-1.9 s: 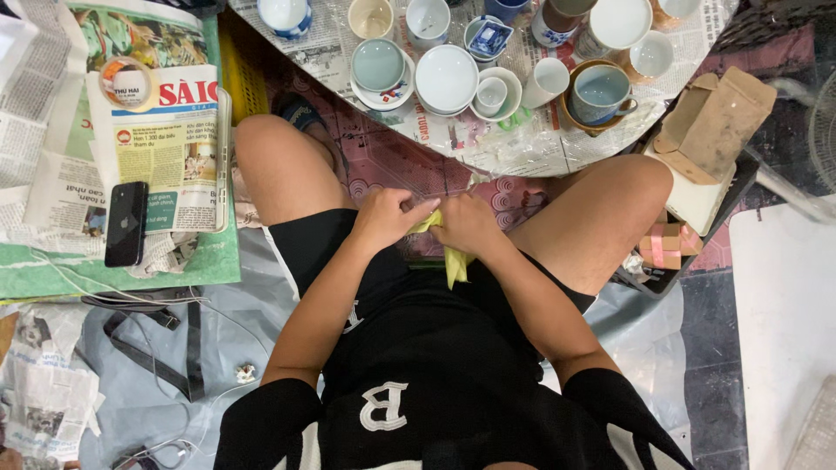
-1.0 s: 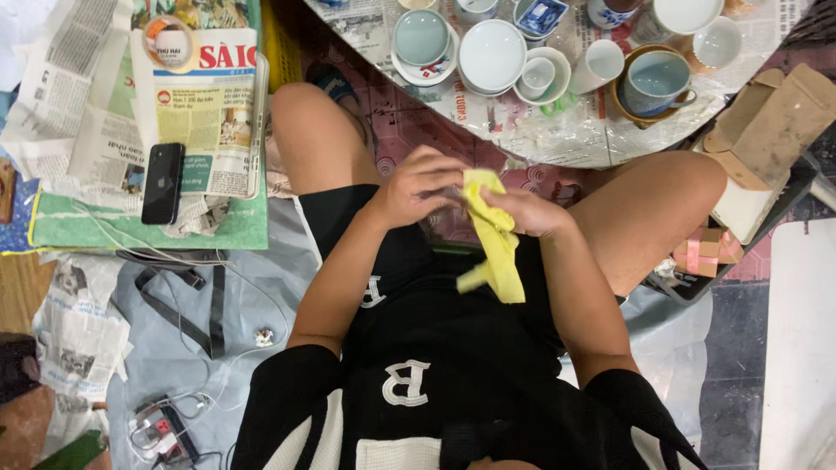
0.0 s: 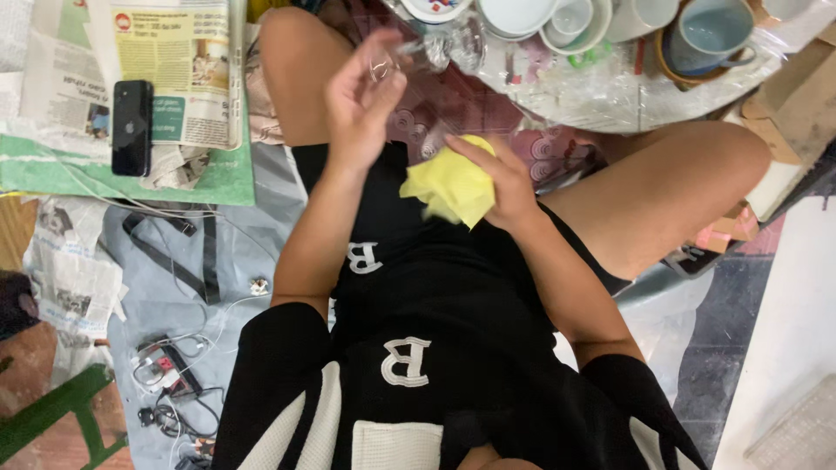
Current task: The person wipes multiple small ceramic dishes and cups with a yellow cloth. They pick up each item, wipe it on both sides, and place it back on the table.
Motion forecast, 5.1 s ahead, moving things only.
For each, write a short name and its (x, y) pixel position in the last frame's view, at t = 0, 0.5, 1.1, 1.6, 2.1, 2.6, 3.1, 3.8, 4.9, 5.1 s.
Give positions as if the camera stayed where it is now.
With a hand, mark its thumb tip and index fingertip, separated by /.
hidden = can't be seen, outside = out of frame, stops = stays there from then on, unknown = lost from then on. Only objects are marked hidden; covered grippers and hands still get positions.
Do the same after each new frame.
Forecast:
yellow cloth: (452, 183) (447, 186) (424, 171) (421, 156) (420, 148) (424, 157) (426, 162) (479, 155) (516, 73) (499, 101)
cream ribbed cup: outside outside outside outside outside outside outside (425, 91) (447, 118) (435, 115)
right hand: (449, 188)/(451, 141) (483, 181)/(471, 122) (462, 149)/(454, 117) (464, 129)/(447, 108) (453, 130)/(442, 104) (462, 143)/(443, 115) (463, 146)/(446, 118) (522, 113)/(516, 112) (501, 113)/(532, 76) (516, 98)/(548, 61)

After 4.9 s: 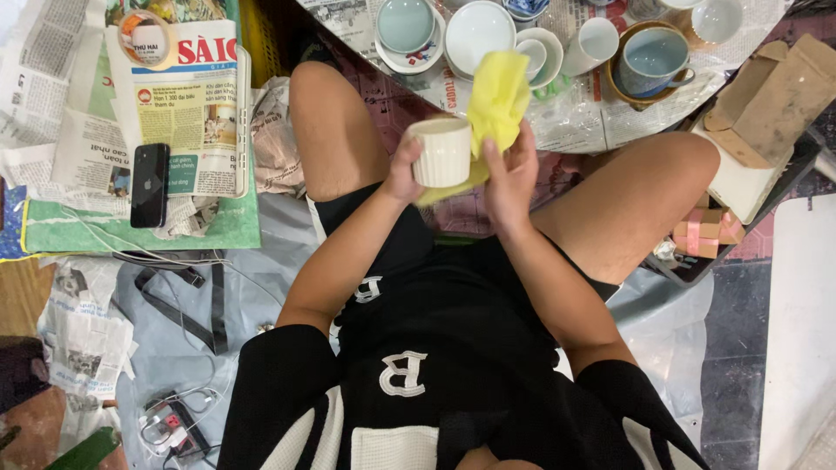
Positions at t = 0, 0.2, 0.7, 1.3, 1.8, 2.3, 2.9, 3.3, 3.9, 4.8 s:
yellow cloth: (496, 107) (483, 132) (459, 148) (437, 136) (425, 177) (435, 161) (453, 170) (458, 179) (460, 173) (454, 177)
cream ribbed cup: (439, 151) (428, 149) (397, 136) hidden hidden hidden hidden hidden hidden hidden
left hand: (417, 142)/(459, 123) (393, 138)/(448, 118) (353, 125)/(419, 104) (458, 171)/(459, 134) (464, 165)/(465, 141) (461, 151)/(458, 129) (459, 148)/(450, 128) (470, 184)/(466, 137) (466, 173)/(463, 140) (457, 169)/(461, 136)
right hand: (486, 142)/(511, 109) (498, 128)/(523, 94) (520, 131)/(516, 132) (464, 179)/(473, 174) (494, 205)/(474, 205) (458, 175)/(489, 136) (486, 174)/(501, 110) (497, 148)/(485, 130) (496, 167)/(503, 138) (483, 154)/(484, 130)

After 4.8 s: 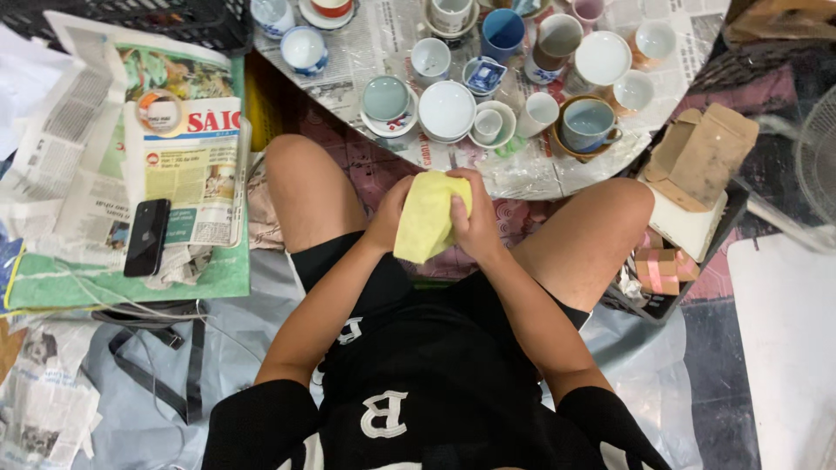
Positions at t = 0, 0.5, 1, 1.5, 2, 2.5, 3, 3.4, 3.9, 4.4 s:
yellow cloth: (431, 214) (438, 206) (428, 212) (415, 208) (440, 204) (452, 200) (441, 196) (432, 199) (445, 196) (456, 192)
cream ribbed cup: hidden hidden hidden hidden hidden (424, 206) (435, 170) (431, 180) (432, 193) (433, 206)
left hand: (434, 208)/(435, 180) (439, 218)/(432, 175) (432, 197)/(439, 182) (445, 213)/(427, 176) (437, 212)/(424, 164) (435, 221)/(434, 180) (420, 189)/(429, 162) (438, 220)/(434, 171) (432, 217)/(426, 162) (435, 220)/(440, 191)
right hand: (455, 192)/(454, 172) (466, 181)/(455, 169) (438, 223)/(458, 184) (431, 204)/(440, 173) (464, 178)/(448, 168) (476, 173)/(447, 177) (468, 193)/(473, 159) (449, 209)/(451, 172) (470, 176)/(453, 169) (478, 169)/(454, 170)

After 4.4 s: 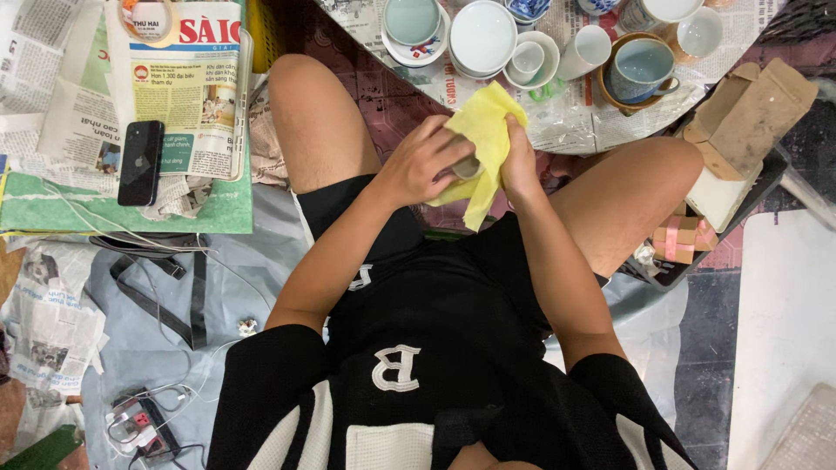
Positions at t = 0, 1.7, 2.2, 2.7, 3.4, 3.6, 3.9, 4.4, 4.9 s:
yellow cloth: (486, 144) (430, 171) (429, 171) (434, 174) (432, 180) (443, 176) (518, 102) (449, 99) (443, 128)
cream ribbed cup: (464, 159) hidden outside hidden hidden hidden hidden hidden hidden
small pale green bowl: (411, 17) (411, 17) (411, 17) (411, 17) outside (394, 22) (454, 128) (429, 123) (430, 101)
right hand: (515, 120)/(487, 117) (466, 137)/(445, 143) (467, 137)/(445, 145) (473, 140)/(448, 146) (473, 150)/(457, 153) (475, 145)/(467, 155) (525, 121)/(528, 106) (432, 157)/(443, 111) (431, 149)/(435, 140)

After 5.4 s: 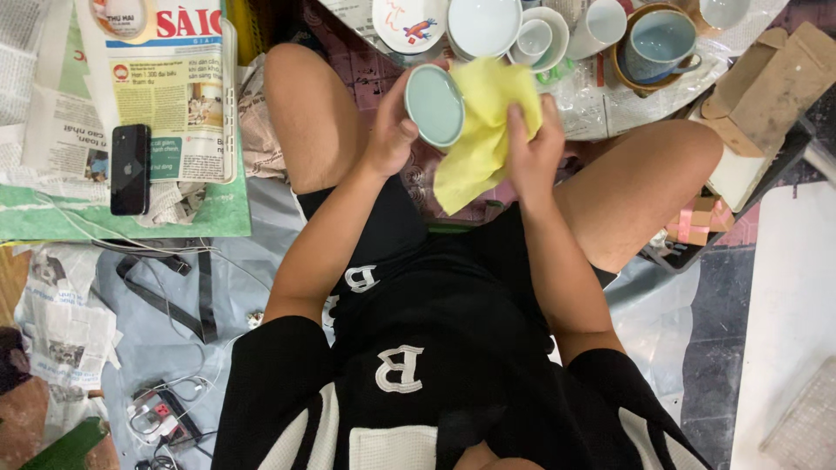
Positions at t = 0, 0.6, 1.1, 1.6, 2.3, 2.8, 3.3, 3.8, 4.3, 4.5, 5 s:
yellow cloth: (486, 125) (458, 121) (455, 95) (472, 121) (449, 115) (461, 102) stops
small pale green bowl: (434, 106) (436, 123) (437, 134) (454, 129) hidden hidden (446, 99) stops
left hand: (415, 133)/(444, 66) (466, 134)/(474, 105) (435, 132)/(446, 86) (455, 135)/(466, 96) (443, 104)/(467, 108) (441, 99)/(465, 76) (460, 119)/(462, 84) (430, 85)/(465, 94) (458, 120)/(456, 78) (455, 117)/(450, 65) (437, 99)/(459, 97)
right hand: (516, 109)/(522, 91) (491, 163)/(469, 123) (474, 144)/(461, 125) (467, 147)/(485, 144) (460, 146)/(463, 124) (466, 136)/(464, 114) stops

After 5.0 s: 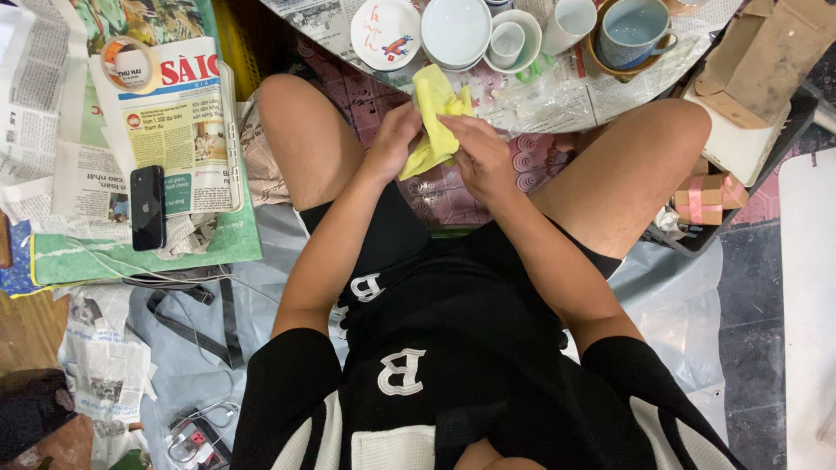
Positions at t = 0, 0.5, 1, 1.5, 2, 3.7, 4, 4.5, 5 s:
yellow cloth: (436, 117) (441, 112) (448, 117) (445, 136) (446, 146) (473, 125) (454, 149) (442, 154) (448, 142)
small pale green bowl: (425, 114) (429, 115) (440, 118) (449, 108) (443, 122) (354, 18) (354, 1) outside hidden
left hand: (417, 113)/(440, 109) (445, 136)/(428, 74) (458, 148)/(439, 78) (423, 110)/(443, 92) (423, 113)/(438, 119) (346, 21)/(349, 53) outside/(324, 7) outside (397, 64)/outside
right hand: (451, 143)/(441, 122) (452, 140)/(447, 118) (449, 143)/(445, 121) (440, 151)/(448, 133) (442, 153)/(450, 149) (499, 119)/(488, 117) (477, 142)/(469, 125) (456, 144)/(454, 135) (465, 135)/(461, 121)

